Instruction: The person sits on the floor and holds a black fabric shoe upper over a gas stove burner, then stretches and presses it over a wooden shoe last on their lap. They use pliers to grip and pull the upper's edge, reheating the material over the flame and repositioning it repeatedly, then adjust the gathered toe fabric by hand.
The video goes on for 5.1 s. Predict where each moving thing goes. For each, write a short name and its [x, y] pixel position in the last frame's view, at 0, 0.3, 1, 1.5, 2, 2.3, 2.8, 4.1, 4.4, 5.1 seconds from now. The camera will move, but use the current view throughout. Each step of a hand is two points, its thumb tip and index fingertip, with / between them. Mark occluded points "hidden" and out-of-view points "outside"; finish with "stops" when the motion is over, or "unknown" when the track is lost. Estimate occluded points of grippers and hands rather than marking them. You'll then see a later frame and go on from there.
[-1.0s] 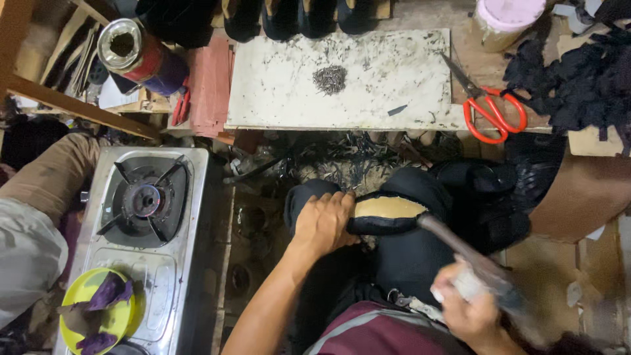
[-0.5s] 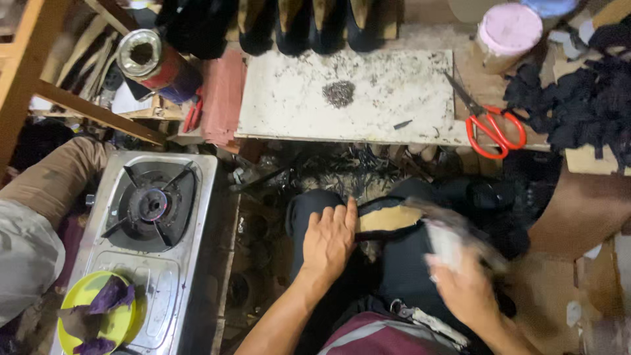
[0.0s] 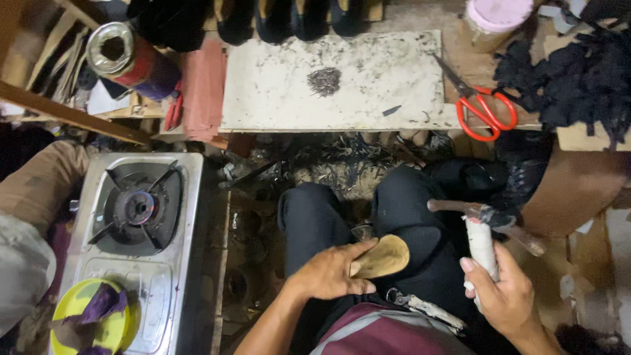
hammer with white-wrapped handle: [480, 243] [458, 269] [409, 94] [416, 100] stops
black shoe on wooden last: [383, 256] [380, 239] [413, 249] [427, 248] [434, 248] stops
black ruffled bow strap: hidden hidden hidden hidden [549, 64] [524, 92] [500, 118] [405, 221] [423, 233] [428, 221]
left hand: [375, 293]/[376, 238] [362, 264]/[371, 226] [428, 305]/[395, 233] [431, 306]/[408, 237] [412, 284]/[400, 234] [425, 237]/[414, 197] [484, 108]/[485, 122] [373, 206]/[388, 197] [396, 227]/[402, 221] [404, 210]/[401, 219]
right hand: [468, 263]/[471, 247] [448, 283]/[461, 271] [418, 122]/[419, 89] [493, 86]/[508, 65] [556, 41]/[554, 28] [525, 72]/[522, 59] [518, 130]/[512, 98] [427, 243]/[422, 234] [442, 246]/[438, 235] [465, 231]/[460, 231]

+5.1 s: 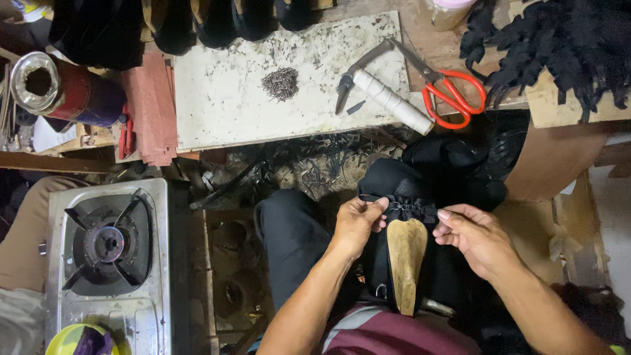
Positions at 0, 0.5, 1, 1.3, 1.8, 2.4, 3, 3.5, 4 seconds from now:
black shoe on wooden last: [406, 248] [406, 248] [406, 248] [406, 248] [406, 248] [406, 248] [406, 248] [399, 266] [395, 290]
black ruffled bow strap: [409, 209] [408, 211] [411, 209] [410, 209] [404, 211] [405, 214] [403, 218] [384, 230] [375, 260]
left hand: [384, 201]/[382, 211] [383, 207]/[383, 209] [395, 201]/[398, 203] [397, 200]/[396, 204] [381, 207]/[382, 207] [378, 213]/[378, 217] [373, 216]/[373, 220] [359, 226]/[357, 229] [352, 238]/[351, 242]
right hand: [448, 215]/[442, 214] [445, 218]/[441, 219] [440, 217]/[437, 216] [437, 217]/[437, 218] [436, 217]/[437, 219] [445, 219]/[440, 223] [440, 226]/[440, 226] [436, 230]/[428, 229] [415, 259]/[409, 258]

